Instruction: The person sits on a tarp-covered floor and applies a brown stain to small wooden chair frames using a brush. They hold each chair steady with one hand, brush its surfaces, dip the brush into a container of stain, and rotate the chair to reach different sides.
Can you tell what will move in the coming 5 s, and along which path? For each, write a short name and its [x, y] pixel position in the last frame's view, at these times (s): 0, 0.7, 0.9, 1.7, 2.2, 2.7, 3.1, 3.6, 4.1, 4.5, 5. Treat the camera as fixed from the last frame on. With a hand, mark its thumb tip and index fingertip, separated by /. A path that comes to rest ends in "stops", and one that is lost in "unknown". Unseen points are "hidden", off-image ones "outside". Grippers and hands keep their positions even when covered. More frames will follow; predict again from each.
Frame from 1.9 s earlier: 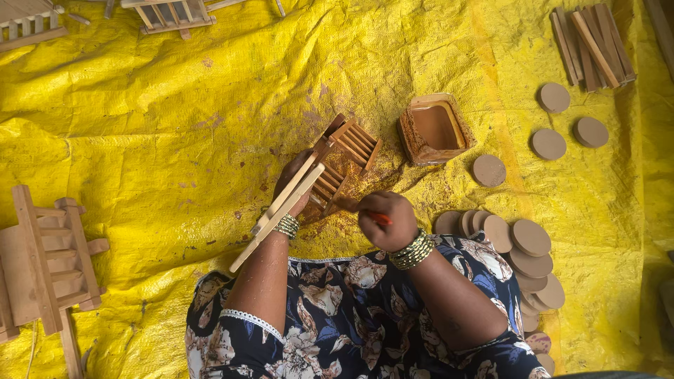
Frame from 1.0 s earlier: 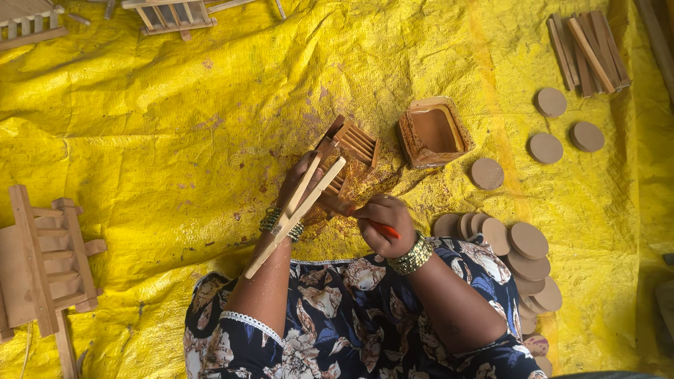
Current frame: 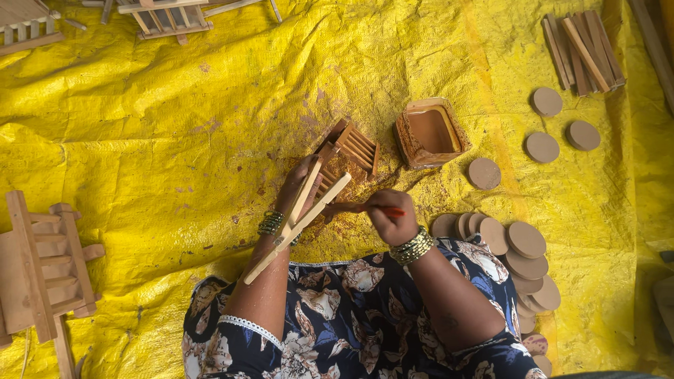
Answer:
red-handled paintbrush: [364, 208] [371, 204] [373, 202] [373, 193] [379, 187] [372, 194] [373, 194] [361, 197] [359, 182] [357, 187] [364, 189]
left hand: [323, 168]/[325, 150] [322, 173]/[319, 154] [325, 172]/[323, 154] [322, 170]/[319, 151] [321, 171]/[320, 155] [324, 172]/[325, 156] [325, 173]/[324, 153] [315, 167]/[317, 157] [309, 168]/[305, 153] [311, 171]/[305, 153] [311, 170]/[310, 160]
right hand: [373, 210]/[367, 207] [384, 202]/[372, 203] [390, 196]/[381, 199] [391, 180]/[384, 183] [392, 175]/[385, 175] [386, 181]/[377, 182] [388, 180]/[378, 182] [363, 199]/[356, 196] [361, 184]/[353, 181] [363, 183]/[352, 185] [372, 185]/[363, 184]

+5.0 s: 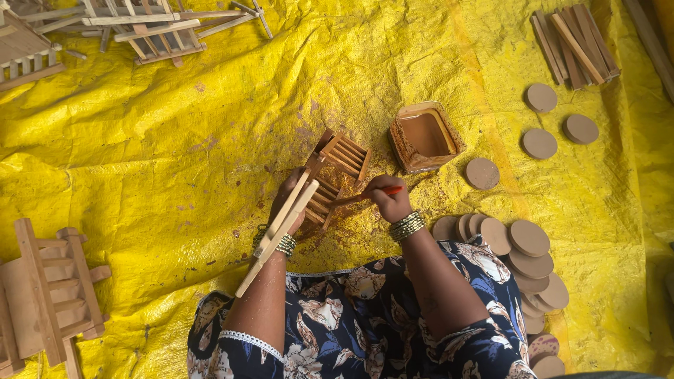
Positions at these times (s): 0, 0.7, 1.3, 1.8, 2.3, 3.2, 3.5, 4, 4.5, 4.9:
small wooden slatted cart frame with T-shaped pole: [317, 178] [319, 177] [318, 177] [318, 177] [312, 180] [297, 171] [292, 170] stops
red-handled paintbrush: [364, 196] [355, 192] [356, 193] [354, 192] [360, 189] [360, 207] [360, 188] [412, 165] [448, 148] [454, 159]
left hand: [310, 180]/[309, 170] [313, 180]/[311, 165] [309, 180]/[307, 166] [312, 182]/[312, 168] [304, 172]/[300, 170] [276, 179]/[293, 181] [274, 181]/[289, 181] [275, 183]/[288, 182] [276, 180]/[281, 179] [277, 179]/[267, 183]
right hand: [372, 191]/[362, 191] [351, 190]/[353, 197] [357, 192]/[352, 190] [354, 193]/[349, 189] [364, 189]/[359, 187] [361, 208]/[354, 203] [363, 197]/[359, 190] [411, 160]/[408, 160] [441, 142]/[448, 140] [452, 156]/[454, 156]

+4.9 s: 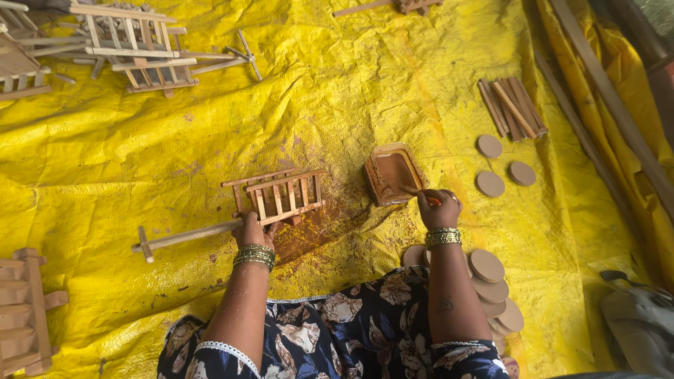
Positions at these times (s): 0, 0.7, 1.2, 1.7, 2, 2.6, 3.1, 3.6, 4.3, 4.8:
small wooden slatted cart frame with T-shaped pole: [269, 199] [275, 196] [275, 196] [274, 194] [278, 195] [282, 196] [284, 197] [283, 197] [285, 198] [294, 196]
red-handled paintbrush: [420, 196] [433, 198] [444, 200] [405, 201] [333, 216] [351, 223] [340, 219] [347, 220] [345, 210] [350, 225]
left hand: [253, 209]/[242, 214] [263, 204]/[249, 212] [263, 204]/[250, 212] [262, 204]/[250, 214] [268, 205]/[247, 211] [272, 203]/[259, 206] [274, 206]/[251, 211] [273, 209]/[253, 214] [275, 208]/[259, 214] [284, 204]/[264, 206]
right hand: [419, 193]/[420, 193] [437, 196]/[440, 194] [458, 194]/[451, 197] [416, 198]/[408, 201] [340, 230]/[337, 220] [355, 230]/[352, 223] [347, 230]/[345, 223] [351, 222]/[348, 219] [354, 220]/[351, 217] [356, 231]/[352, 227]

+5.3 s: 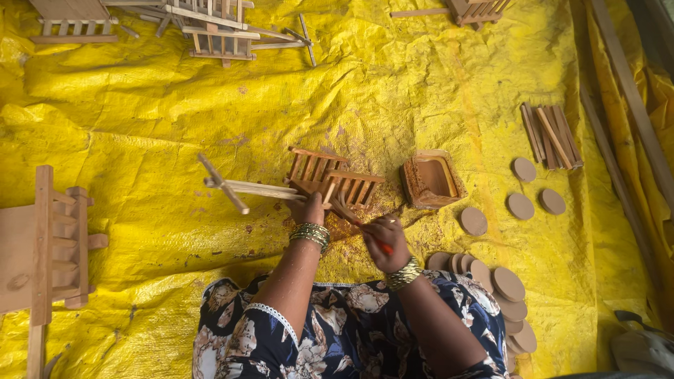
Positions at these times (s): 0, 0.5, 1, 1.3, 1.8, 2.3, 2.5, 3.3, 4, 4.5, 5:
small wooden slatted cart frame with T-shaped pole: [324, 184] [328, 180] [330, 180] [331, 181] [328, 183] [325, 181] [327, 179] [324, 179] [323, 181] [311, 180] [311, 183]
red-handled paintbrush: [360, 225] [378, 206] [375, 213] [373, 221] [368, 236] [350, 226] [364, 229] [372, 228] [360, 225] [356, 229] [363, 221]
left hand: [316, 193]/[291, 191] [319, 187]/[290, 186] [323, 189]/[293, 188] [324, 189]/[297, 186] [320, 187]/[290, 187] [315, 191]/[285, 188] [314, 189]/[282, 185] [315, 187]/[283, 185] [314, 192]/[286, 190] [301, 193]/[272, 201] [300, 192]/[287, 190]
right hand: [367, 232]/[363, 228] [384, 216]/[382, 211] [379, 224]/[378, 216] [377, 233]/[374, 224] [373, 240]/[370, 238] [357, 234]/[353, 229] [371, 234]/[367, 229] [372, 226]/[369, 224] [367, 236]/[362, 233] [367, 233]/[362, 234] [378, 218]/[369, 221]

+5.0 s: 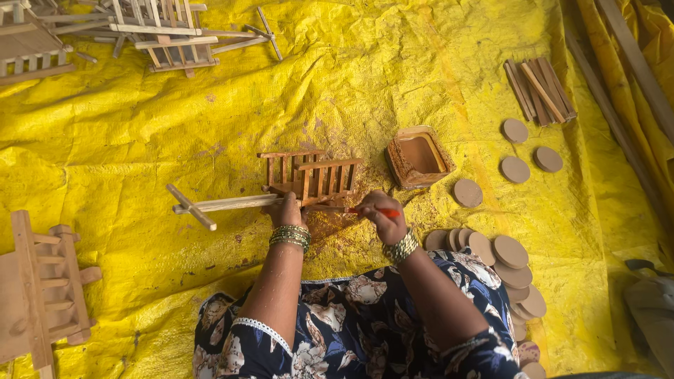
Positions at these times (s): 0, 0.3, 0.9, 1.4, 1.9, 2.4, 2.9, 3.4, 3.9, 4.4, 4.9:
small wooden slatted cart frame with T-shaped pole: [301, 180] [300, 181] [296, 183] [296, 183] [292, 184] [295, 183] [292, 184] [286, 184] [292, 183] [302, 182] [306, 181]
red-handled paintbrush: [356, 211] [382, 192] [374, 193] [387, 182] [377, 191] [368, 201] [375, 204] [381, 192] [377, 193] [381, 188] [375, 194]
left hand: [291, 191]/[279, 190] [290, 195]/[270, 193] [285, 198]/[269, 194] [284, 198]/[265, 194] [278, 198]/[259, 197] [280, 197]/[262, 196] [276, 198]/[254, 200] [270, 198]/[256, 198] [281, 196]/[257, 198] [292, 194]/[267, 199] [294, 195]/[266, 200]
right hand: [370, 205]/[362, 209] [396, 186]/[387, 187] [388, 190]/[379, 191] [399, 182]/[390, 182] [389, 193]/[383, 192] [374, 204]/[368, 200] [382, 208]/[378, 204] [386, 194]/[382, 192] [387, 197]/[380, 196] [396, 186]/[385, 185] [390, 193]/[382, 191]

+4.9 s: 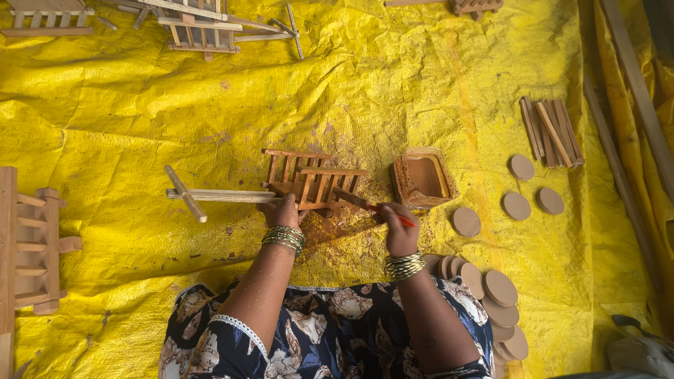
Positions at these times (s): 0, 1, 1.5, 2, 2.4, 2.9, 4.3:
red-handled paintbrush: [373, 207] [370, 217] [362, 211] [344, 229] [353, 212] [363, 206] [372, 221]
left hand: [291, 195]/[262, 195] [292, 190]/[267, 190] [291, 192]/[263, 194] [294, 194]/[270, 192] [297, 195]/[266, 187] [295, 182]/[265, 181] [312, 180]/[279, 157]
right hand: [388, 209]/[380, 206] [385, 214]/[376, 214] [370, 216]/[363, 212] [346, 230]/[341, 226] [351, 224]/[352, 211] [368, 216]/[366, 209] [380, 227]/[376, 222]

